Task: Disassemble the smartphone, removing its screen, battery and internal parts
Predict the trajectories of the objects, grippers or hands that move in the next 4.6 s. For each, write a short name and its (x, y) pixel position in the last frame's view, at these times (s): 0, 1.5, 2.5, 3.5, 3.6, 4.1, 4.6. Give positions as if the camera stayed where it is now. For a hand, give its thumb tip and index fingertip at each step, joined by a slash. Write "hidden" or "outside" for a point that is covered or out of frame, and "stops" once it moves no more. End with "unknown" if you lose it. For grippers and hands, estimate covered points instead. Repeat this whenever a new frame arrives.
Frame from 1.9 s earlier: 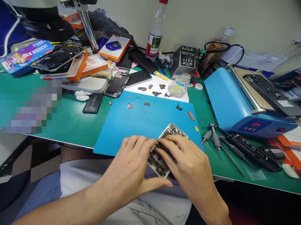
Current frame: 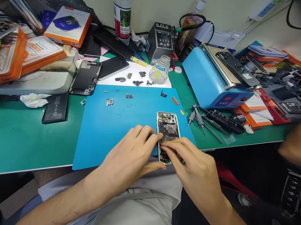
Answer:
opened smartphone chassis: (168, 136) (161, 132) stops
metal tweezers: (212, 133) (228, 123) (165, 137) stops
left hand: (163, 167)/(161, 137) (160, 156)/(156, 128) (158, 156)/(156, 126) (158, 154)/(156, 126) stops
right hand: (167, 146)/(163, 146) (220, 128)/(229, 114) (166, 136)/(168, 141) (167, 135)/(167, 138) (166, 135)/(168, 139) (166, 135)/(168, 139) (169, 137)/(169, 139)

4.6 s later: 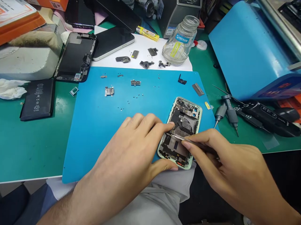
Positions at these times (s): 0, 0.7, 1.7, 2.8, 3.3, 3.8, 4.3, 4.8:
opened smartphone chassis: (180, 133) (180, 133) (180, 133) (183, 133) (185, 133) (187, 134) (189, 132) (185, 133)
metal tweezers: (190, 142) (185, 143) (189, 143) (184, 150) (192, 148) (184, 146) (190, 142) (200, 104)
left hand: (172, 161)/(172, 127) (174, 161)/(172, 126) (173, 162)/(172, 127) (178, 164)/(163, 146) (169, 149)/(173, 138) (166, 136)/(170, 132) (174, 134)/(174, 128) (167, 131)/(176, 121)
right hand: (193, 143)/(192, 145) (183, 140)/(182, 146) (182, 141)/(180, 144) (177, 139)/(179, 121) (186, 141)/(183, 129) (179, 138)/(178, 121) (191, 135)/(183, 120) (193, 100)/(190, 103)

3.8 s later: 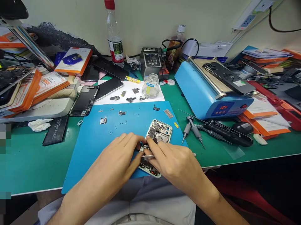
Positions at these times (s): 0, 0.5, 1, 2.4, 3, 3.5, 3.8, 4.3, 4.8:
opened smartphone chassis: (156, 147) (157, 145) (156, 147) (160, 146) (160, 149) (162, 147) (162, 147) (159, 146) (159, 146)
metal tweezers: (151, 156) (154, 152) (167, 124) (167, 125) (182, 126) (165, 146) (161, 147) (159, 152) (162, 149)
left hand: (140, 149)/(144, 147) (146, 148)/(147, 144) (143, 147)/(150, 138) (143, 146)/(151, 142) (146, 149)/(152, 146) (149, 148)/(148, 148) (145, 148)/(150, 142) (149, 150)/(150, 142) (148, 146)/(148, 141)
right hand: (147, 150)/(148, 137) (154, 146)/(150, 136) (161, 121)/(161, 124) (163, 124)/(166, 127) (169, 120)/(167, 121) (163, 145)/(155, 139) (160, 146)/(152, 138) (160, 145)/(153, 141) (163, 143)/(153, 139)

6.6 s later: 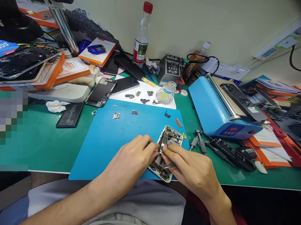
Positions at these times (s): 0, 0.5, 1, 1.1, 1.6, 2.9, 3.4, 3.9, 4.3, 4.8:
metal tweezers: (170, 166) (169, 169) (175, 170) (176, 171) (175, 171) (190, 149) (177, 134) (175, 132) stops
left hand: (156, 152)/(156, 151) (153, 152)/(158, 151) (152, 153)/(158, 150) (152, 152)/(158, 149) (152, 151)/(158, 148) (168, 155)/(166, 133) (167, 154)/(166, 143) (154, 156)/(165, 139) (153, 154)/(164, 143) (155, 155)/(163, 145)
right hand: (167, 155)/(165, 151) (164, 156)/(163, 153) (170, 155)/(168, 150) (171, 153)/(169, 148) (168, 154)/(165, 149) (179, 143)/(173, 142) (168, 133)/(166, 136) stops

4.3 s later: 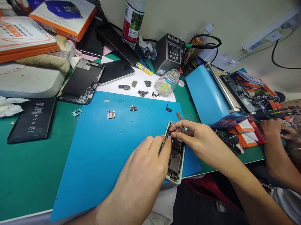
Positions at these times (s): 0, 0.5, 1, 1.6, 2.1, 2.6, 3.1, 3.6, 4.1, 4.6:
opened smartphone chassis: (175, 153) (175, 153) (176, 153) (177, 154) (186, 156) (186, 156) (186, 156) (186, 159) (169, 164) (173, 155)
metal tweezers: (181, 129) (182, 130) (181, 127) (203, 136) (224, 141) (219, 145) (216, 149) (234, 134) (202, 134) (228, 151)
black phone logic board: (165, 140) (167, 139) (167, 138) (172, 138) (206, 136) (182, 89) (179, 96) (177, 100) stops
left hand: (159, 155)/(170, 142) (160, 155)/(170, 144) (161, 154)/(168, 145) (159, 153)/(174, 140) (204, 190)/(211, 170) (193, 108)/(185, 107) (193, 103)/(187, 105) (189, 178)/(172, 144) (149, 183)/(162, 148) (178, 189)/(165, 140)
right hand: (172, 129)/(171, 134) (173, 129)/(170, 135) (170, 130)/(170, 134) (192, 130)/(195, 124) (218, 132)/(214, 127) (213, 139)/(207, 133) (211, 142)/(204, 138) (228, 136)/(237, 121) (199, 135)/(199, 121) (221, 145)/(218, 144)

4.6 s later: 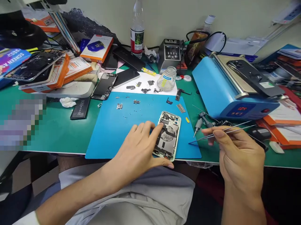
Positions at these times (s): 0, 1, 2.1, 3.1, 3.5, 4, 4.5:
metal tweezers: (221, 133) (176, 129) (174, 131) (176, 131) (180, 137) (223, 132) hidden
left hand: (172, 166)/(162, 125) (158, 155)/(165, 137) (157, 155)/(166, 133) (157, 156)/(166, 138) (159, 155)/(168, 132) (157, 155)/(167, 131) (164, 148)/(158, 131)
right hand: (212, 126)/(213, 128) (168, 124)/(173, 130) (164, 123)/(172, 131) (169, 126)/(176, 134) (176, 132)/(180, 138) (225, 113)/(219, 130) (215, 128)/(223, 117)

